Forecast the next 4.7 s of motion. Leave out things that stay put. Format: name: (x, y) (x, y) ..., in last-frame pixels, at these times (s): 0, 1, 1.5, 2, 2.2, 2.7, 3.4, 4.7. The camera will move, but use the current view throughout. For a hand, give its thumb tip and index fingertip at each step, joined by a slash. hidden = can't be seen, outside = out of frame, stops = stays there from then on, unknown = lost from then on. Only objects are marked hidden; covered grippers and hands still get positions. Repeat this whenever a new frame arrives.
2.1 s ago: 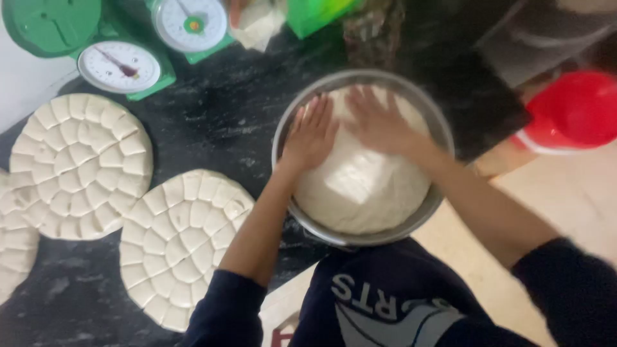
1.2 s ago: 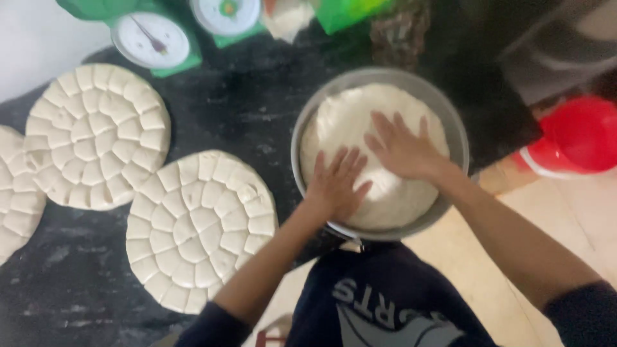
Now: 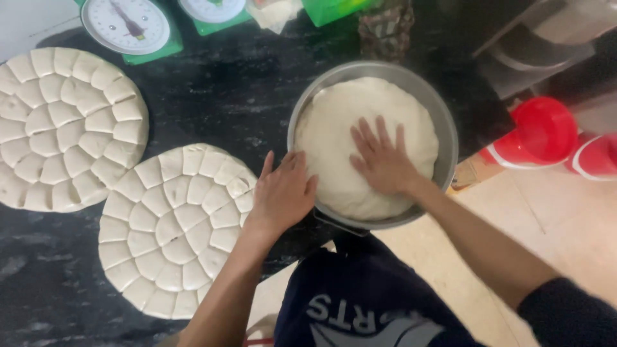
round metal pan: (372, 146) (369, 146) (370, 143) (373, 145) (372, 148) (366, 133) (361, 131) (356, 132)
orange-handled pastry brush: hidden outside outside outside outside (360, 126) (423, 166) (326, 144)
left hand: (317, 176)/(302, 155) (297, 118)/(299, 126) (294, 115)/(297, 117) (294, 113)/(296, 118) (292, 116)/(295, 117) (282, 105)/(291, 114) (275, 101)/(271, 133) (267, 101)/(266, 130)
right hand: (352, 156)/(353, 129) outside outside outside outside (358, 140)/(343, 138) (412, 180)/(411, 183) (333, 140)/(346, 139)

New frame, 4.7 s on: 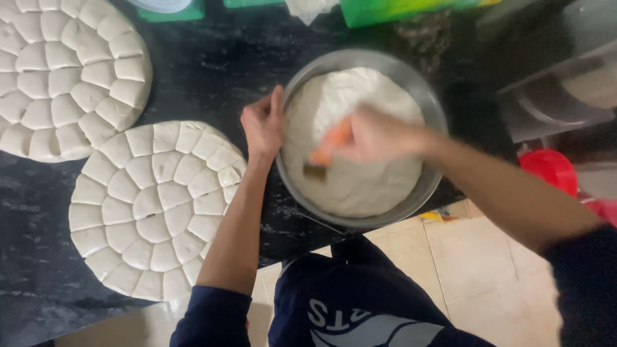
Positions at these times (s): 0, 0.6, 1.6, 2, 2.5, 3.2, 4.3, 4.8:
round metal pan: (362, 140) (367, 149) (530, 175) (548, 170) (536, 109) (596, 101) stops
large round of dough: (353, 142) (353, 142) (534, 178) (555, 172) (554, 118) hidden hidden hidden
left hand: (279, 88)/(271, 117) (268, 115)/(262, 144) (465, 183)/(449, 164) (487, 175)/(470, 161) (466, 120)/(440, 112) (411, 133)/(389, 116) (459, 129)/(452, 102) (454, 131)/(444, 112)
right hand: (337, 144)/(351, 147) outside (521, 229)/(516, 224) (536, 216)/(533, 215) (540, 122)/(521, 125) (451, 151)/(449, 153) (527, 135)/(534, 120) (560, 122)/(562, 111)

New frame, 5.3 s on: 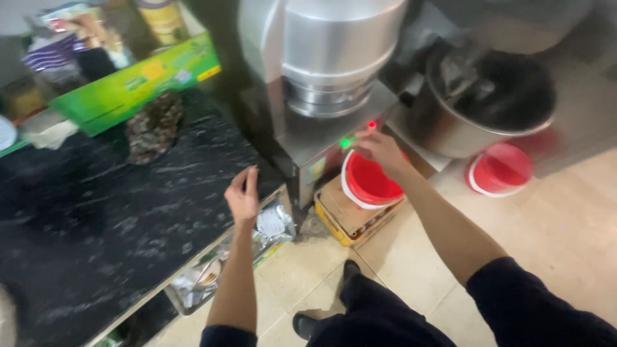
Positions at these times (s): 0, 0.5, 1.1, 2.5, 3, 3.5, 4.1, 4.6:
round metal pan: (328, 101) (328, 101) (328, 101) (379, 142) (402, 125) outside outside outside
large round of dough: hidden hidden hidden (372, 152) (396, 134) (95, 336) outside hidden
left hand: (254, 169)/(256, 168) (235, 167)/(248, 163) (281, 156)/(290, 153) (322, 143)/(320, 155) (340, 156)/(338, 165) outside outside outside
right hand: (358, 141)/(355, 135) (360, 123)/(358, 122) (352, 122)/(351, 130) (408, 196)/(410, 199) unknown

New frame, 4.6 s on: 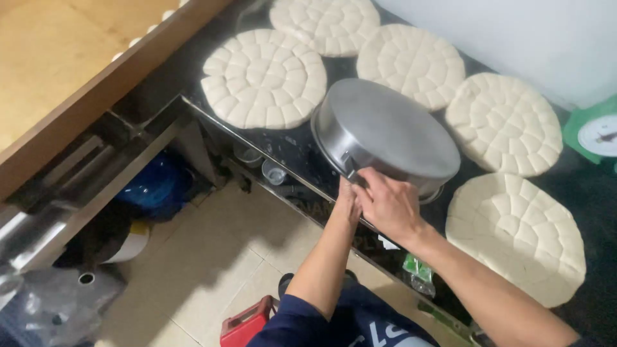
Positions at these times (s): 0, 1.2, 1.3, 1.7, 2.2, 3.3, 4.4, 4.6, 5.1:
round metal pan: (386, 138) (391, 151) (390, 152) (392, 156) (413, 159) outside outside outside outside
large round of dough: hidden hidden hidden hidden (354, 176) (373, 164) stops
left hand: (383, 127)/(394, 124) (335, 195)/(352, 195) (359, 183)/(375, 182) (367, 181)/(382, 182) (366, 187)/(382, 182) (549, 342)/(553, 344) outside outside outside
right hand: (355, 190)/(356, 177) (342, 192)/(342, 187) (342, 192)/(343, 187) (350, 204)/(351, 200) (387, 213)/(388, 205) outside outside outside outside

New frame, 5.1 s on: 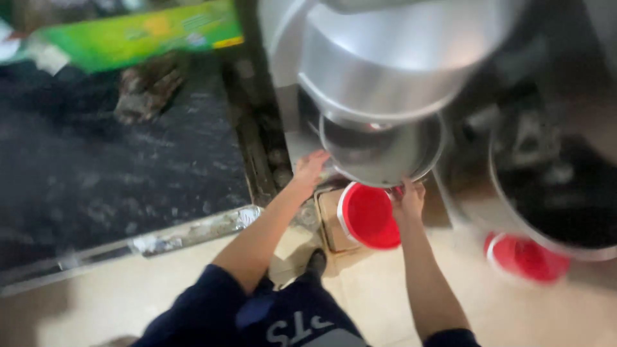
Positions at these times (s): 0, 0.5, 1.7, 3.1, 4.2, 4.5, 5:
left hand: (329, 152)/(324, 152) (182, 187)/(191, 185) outside outside outside outside outside
right hand: (403, 175)/(412, 180) (358, 121)/(356, 125) outside outside outside outside outside

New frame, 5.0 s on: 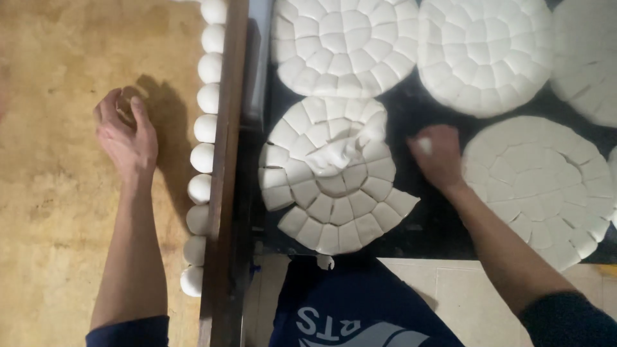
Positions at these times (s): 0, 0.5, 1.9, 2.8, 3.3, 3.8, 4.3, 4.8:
small dough piece: (426, 146) (406, 125) (391, 104) (183, 4) stops
small dough piece: (123, 111) (138, 113) (128, 118) (125, 113) (136, 118) stops
small dough piece: (374, 129) (374, 129) (374, 129) (374, 129) (374, 122) (455, 150) (429, 142) (404, 126)
left hand: (133, 96)/(119, 90) (151, 99)/(131, 82) (147, 103)/(123, 85) (143, 100)/(121, 82) (148, 100)/(129, 84) stops
right hand: (410, 140)/(419, 139) (393, 117)/(395, 119) (378, 117)/(384, 93) (318, 74)/(312, 66) (363, 127)/(383, 120) (447, 140)/(438, 142) (415, 134)/(423, 132) (390, 118)/(396, 120)

